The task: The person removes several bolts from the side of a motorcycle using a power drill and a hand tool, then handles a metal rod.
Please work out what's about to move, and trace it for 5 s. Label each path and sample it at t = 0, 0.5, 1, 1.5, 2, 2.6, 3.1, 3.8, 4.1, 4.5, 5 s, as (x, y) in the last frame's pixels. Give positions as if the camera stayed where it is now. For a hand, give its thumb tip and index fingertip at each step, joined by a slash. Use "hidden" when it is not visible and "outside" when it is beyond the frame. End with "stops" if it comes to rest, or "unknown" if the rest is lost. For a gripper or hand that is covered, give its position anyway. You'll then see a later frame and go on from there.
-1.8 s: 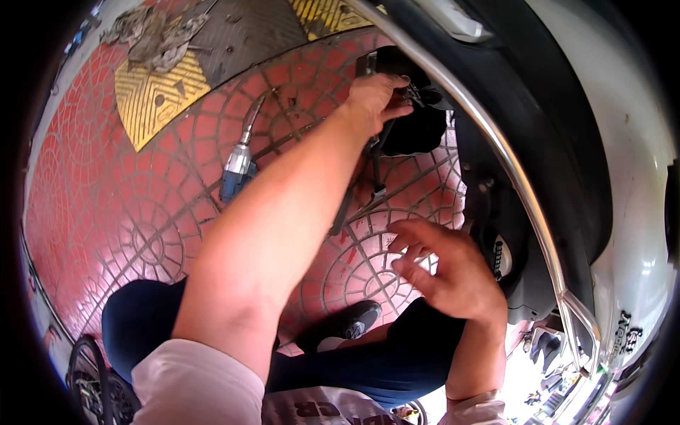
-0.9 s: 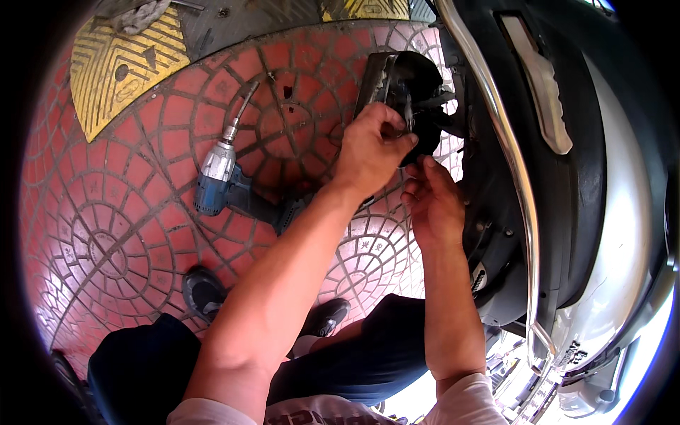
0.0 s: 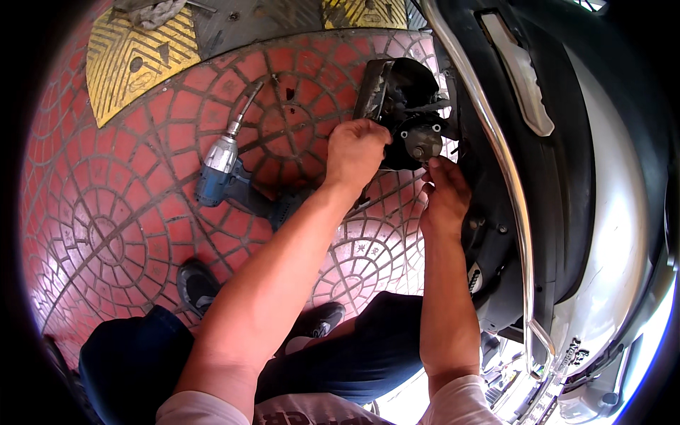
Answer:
small grey metal engine cover: (422, 141) (419, 136) (416, 135) (412, 139) (401, 133) (444, 113) (445, 114) (448, 113) (453, 110) hidden hidden
left hand: (384, 129)/(388, 137) (405, 142)/(410, 163) (382, 130)/(373, 137) (397, 147)/(381, 150) (402, 137)/(395, 151) (446, 123)/(446, 136) (450, 124)/(450, 141) (456, 126)/(452, 134) (458, 121)/(461, 138) (475, 132)/(473, 149) (481, 141)/(478, 145)
right hand: (434, 160)/(433, 157) (433, 157)/(433, 153) (432, 154)/(429, 152) (423, 157)/(423, 153) (431, 160)/(434, 150) (603, 241)/(606, 212) (579, 223)/(584, 204) (579, 222)/(588, 207) (580, 222)/(589, 207) (581, 223)/(590, 207) (581, 229)/(588, 212)

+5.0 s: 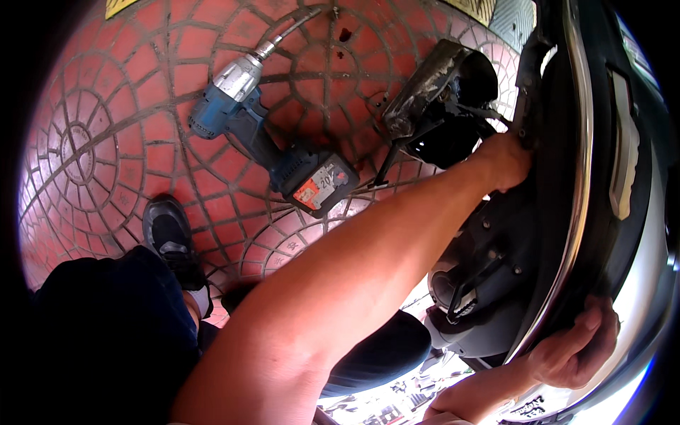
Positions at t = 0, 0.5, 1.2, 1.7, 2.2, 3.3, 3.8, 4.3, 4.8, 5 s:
small grey metal engine cover: hidden hidden hidden hidden hidden hidden hidden (441, 94) (453, 94) (466, 100)
small steel bolt: (336, 13) (336, 13) (336, 13) (336, 13) (336, 13) (340, 21) (543, 79) (486, 134) (477, 110) (486, 122)
left hand: (524, 171)/(516, 172) (519, 165)/(516, 169) (525, 165)/(513, 170) (524, 157)/(510, 162) (512, 170)/(499, 170) (519, 155)/(511, 164) (508, 157)/(501, 164) (447, 100)/(449, 112) (462, 102)/(462, 115) (472, 110)/(470, 123)
right hand: (602, 314)/(610, 299) (599, 312)/(607, 300) (602, 315)/(604, 301) (603, 325)/(603, 307) (608, 334)/(607, 310) (338, 22)/(348, 29) (532, 105)/(551, 106) (476, 150)/(490, 144) (474, 121)/(481, 117) (479, 130)/(491, 129)

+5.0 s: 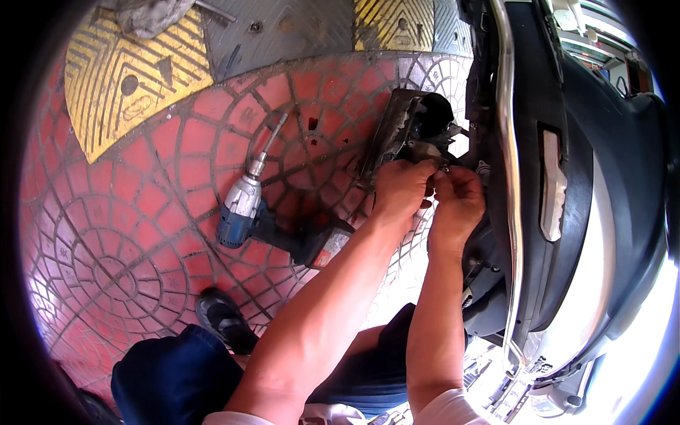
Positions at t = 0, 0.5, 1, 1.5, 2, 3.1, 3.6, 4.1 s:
blue and silver cordless impact driver: (255, 219) (255, 219) (255, 219) (255, 219) (252, 216) (270, 257) (392, 283) (399, 273)
small grey metal engine cover: (425, 153) (436, 153) (453, 155) (450, 145) (455, 143) (457, 119) (438, 156) (440, 157)
left hand: (431, 162)/(432, 170) (439, 168)/(437, 177) (462, 170)/(458, 180) (455, 156)/(446, 171) (453, 150)/(441, 160) (446, 127)/(437, 146) (444, 166)/(434, 172) (445, 169)/(441, 175)
right hand: (441, 174)/(450, 169) (448, 178)/(445, 178) (470, 259)/(467, 252) (333, 283)/(341, 258) (259, 240)/(278, 198) (299, 289)/(304, 263) (379, 296)/(401, 269) (376, 292)/(394, 264)

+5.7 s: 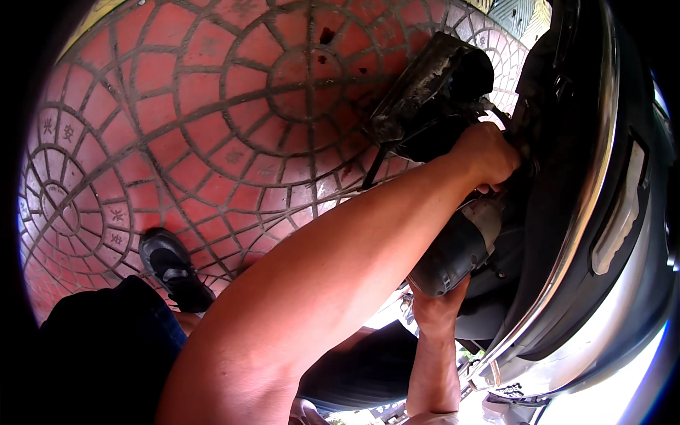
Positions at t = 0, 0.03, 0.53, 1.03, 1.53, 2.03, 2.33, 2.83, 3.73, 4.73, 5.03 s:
left hand: (505, 167)/(507, 174) (504, 171)/(507, 177) (519, 172)/(502, 177) (524, 180)/(518, 171) (500, 185)/(513, 177) (519, 172)/(511, 172) (510, 183)/(512, 187) (516, 175)/(518, 178) (525, 173)/(515, 179) stops
right hand: (406, 268)/(438, 231) (407, 268)/(439, 232) (404, 275)/(437, 243) (403, 275)/(437, 242) (409, 272)/(441, 241) (410, 270)/(444, 242) (410, 270)/(442, 241) (410, 268)/(444, 242) (413, 268)/(451, 240) (411, 267)/(450, 234) (406, 258)/(450, 221)

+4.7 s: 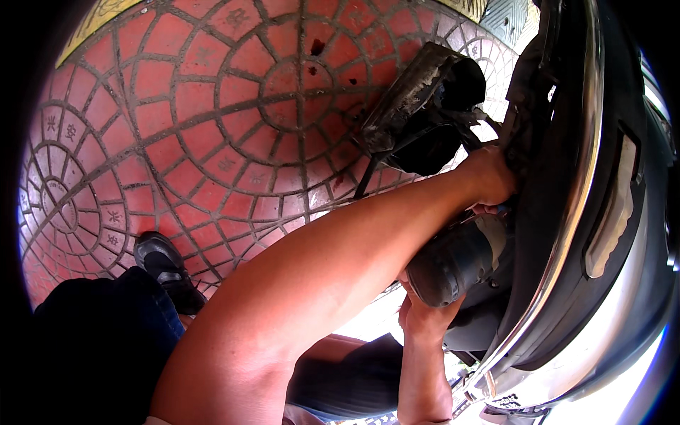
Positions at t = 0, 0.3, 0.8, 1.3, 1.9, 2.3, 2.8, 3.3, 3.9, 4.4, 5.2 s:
blue and silver cordless impact driver: (455, 259) (456, 250) (458, 250) (457, 251) (462, 253) (458, 253) (458, 252) (456, 251) (456, 249) (444, 258) (306, 235)
left hand: (513, 182)/(503, 195) (512, 182)/(506, 192) (511, 189)/(505, 194) (508, 189)/(501, 192) (498, 192)/(494, 194) (502, 188)/(494, 194) (503, 185)/(495, 193) (512, 177)/(499, 196) (506, 205)/(506, 198) (507, 203)/(508, 198) (384, 67)/(366, 67)
right hand: (400, 276)/(440, 243) (394, 267)/(439, 230) (396, 266)/(444, 228) (396, 269)/(442, 229) (399, 269)/(445, 232) (398, 272)/(447, 232) (398, 270)/(447, 230) (396, 269)/(443, 231) (396, 263)/(439, 225) (392, 277)/(417, 246) (289, 282)/(326, 219)

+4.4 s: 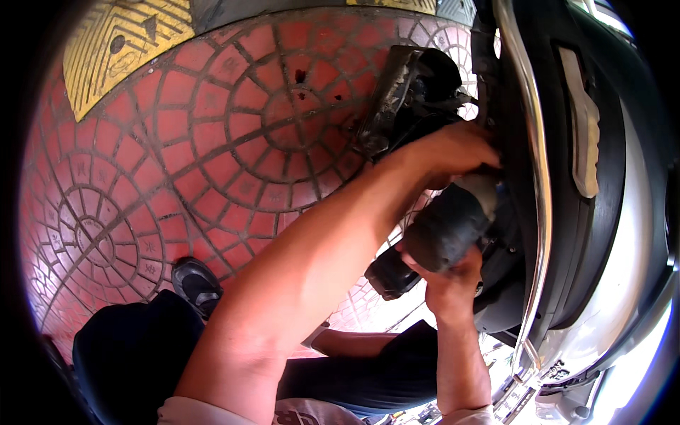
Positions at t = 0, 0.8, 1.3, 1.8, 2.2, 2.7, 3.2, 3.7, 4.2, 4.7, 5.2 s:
blue and silver cordless impact driver: (448, 226) (316, 224) (325, 283) (332, 293) (330, 278) (342, 249) (342, 238) (345, 238) (355, 234) (384, 212) (395, 202)
small steel bolt: hidden hidden hidden hidden hidden (435, 114) (452, 137) (459, 138) (460, 130) hidden hidden
left hand: (501, 165)/(503, 161) (348, 76)/(334, 80) outside outside outside (435, 101)/(430, 105) (458, 138)/(451, 140) (471, 136)/(462, 137) (463, 125)/(455, 131) (475, 132)/(471, 136) (481, 135)/(482, 139)
right hand: (404, 254)/(422, 222) (309, 269)/(330, 207) (334, 307)/(344, 250) (341, 310)/(356, 254) (341, 298)/(357, 238) (350, 285)/(367, 237) (349, 277)/(366, 232) (350, 274)/(370, 228) (358, 273)/(372, 230) (368, 255)/(375, 223) (376, 241)/(385, 209)

